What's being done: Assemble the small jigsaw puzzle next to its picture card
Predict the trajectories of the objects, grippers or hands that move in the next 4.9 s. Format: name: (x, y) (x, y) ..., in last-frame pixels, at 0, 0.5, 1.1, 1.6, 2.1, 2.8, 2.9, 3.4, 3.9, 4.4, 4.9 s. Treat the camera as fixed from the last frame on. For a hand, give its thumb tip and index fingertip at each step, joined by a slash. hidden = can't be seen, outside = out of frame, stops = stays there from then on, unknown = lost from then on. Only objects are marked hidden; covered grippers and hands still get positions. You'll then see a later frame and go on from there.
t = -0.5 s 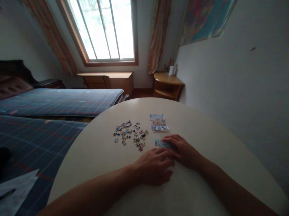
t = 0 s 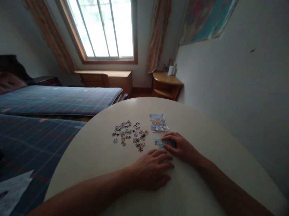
right hand: (164, 145)/(162, 140) (167, 148)/(162, 143) stops

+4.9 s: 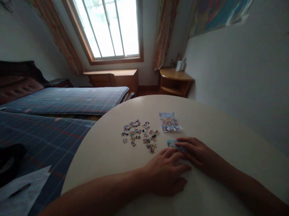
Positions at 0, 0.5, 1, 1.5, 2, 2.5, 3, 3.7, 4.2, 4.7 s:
left hand: (188, 184)/(192, 170) (185, 184)/(189, 170) (185, 183)/(189, 169) (187, 182)/(191, 168) (187, 183)/(191, 168) (186, 184)/(190, 168) (185, 184)/(190, 168) (186, 182)/(191, 169) (185, 182)/(190, 170) (155, 144)/(156, 142)
right hand: (183, 151)/(174, 145) (182, 151)/(174, 145) (183, 152)/(174, 145) (183, 153)/(174, 145) (183, 152)/(174, 145) (182, 151)/(174, 145) (182, 151)/(174, 145) (189, 151)/(183, 142) stops

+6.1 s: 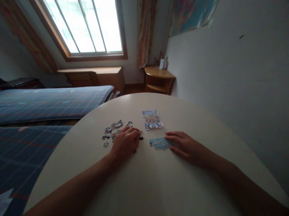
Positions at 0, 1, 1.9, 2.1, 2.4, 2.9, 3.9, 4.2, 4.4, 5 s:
pink and purple jigsaw piece: (135, 151) (135, 151) (135, 151) (138, 157) stops
left hand: (139, 135)/(141, 135) (126, 129)/(127, 128) (125, 155)/(136, 151) (124, 163)/(138, 157) (120, 160)/(130, 155) (119, 161)/(134, 154) (125, 146)/(124, 144) (125, 145)/(124, 145) (126, 146)/(125, 144) (119, 141)/(129, 134)

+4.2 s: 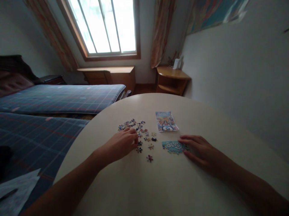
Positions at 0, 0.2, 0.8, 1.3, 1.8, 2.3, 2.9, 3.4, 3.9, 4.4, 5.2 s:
left hand: (137, 144)/(136, 145) (138, 145)/(138, 144) (132, 140)/(142, 134) (133, 134)/(143, 128) (131, 132)/(141, 129) (131, 133)/(140, 131) (131, 134)/(142, 129) (131, 133)/(140, 126) (127, 127)/(132, 114) (128, 127)/(135, 114) (124, 123)/(126, 114)

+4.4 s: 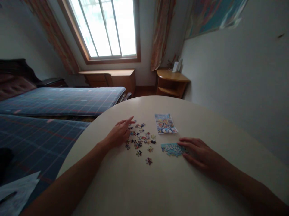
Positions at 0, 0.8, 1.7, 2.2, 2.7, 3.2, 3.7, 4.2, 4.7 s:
left hand: (127, 129)/(134, 116) (123, 125)/(126, 117) (121, 126)/(126, 119) (122, 126)/(126, 121) (116, 124)/(120, 120) (116, 126)/(121, 124) (116, 129)/(121, 128) (118, 128)/(123, 128) (114, 135)/(119, 135)

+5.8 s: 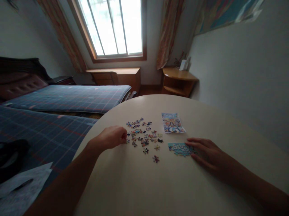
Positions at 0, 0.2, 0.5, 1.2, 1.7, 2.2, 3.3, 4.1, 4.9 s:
blue jigsaw piece: (128, 134) (128, 134) (129, 136) (157, 136) (170, 151) (173, 151) (172, 152) stops
left hand: (123, 141)/(124, 141) (124, 142)/(126, 140) (124, 143)/(127, 142) (152, 137)/(157, 139) (168, 152)/(170, 151) (169, 151)/(171, 149) (168, 173)/(177, 155) (169, 169)/(175, 156) (172, 168)/(173, 157)
right hand: (192, 154)/(184, 144) (192, 154)/(185, 144) (192, 154)/(185, 144) (193, 155)/(185, 146) (176, 163)/(175, 149) (174, 154)/(173, 148) (176, 156)/(173, 150) (177, 155)/(173, 154) (187, 160)/(180, 152)

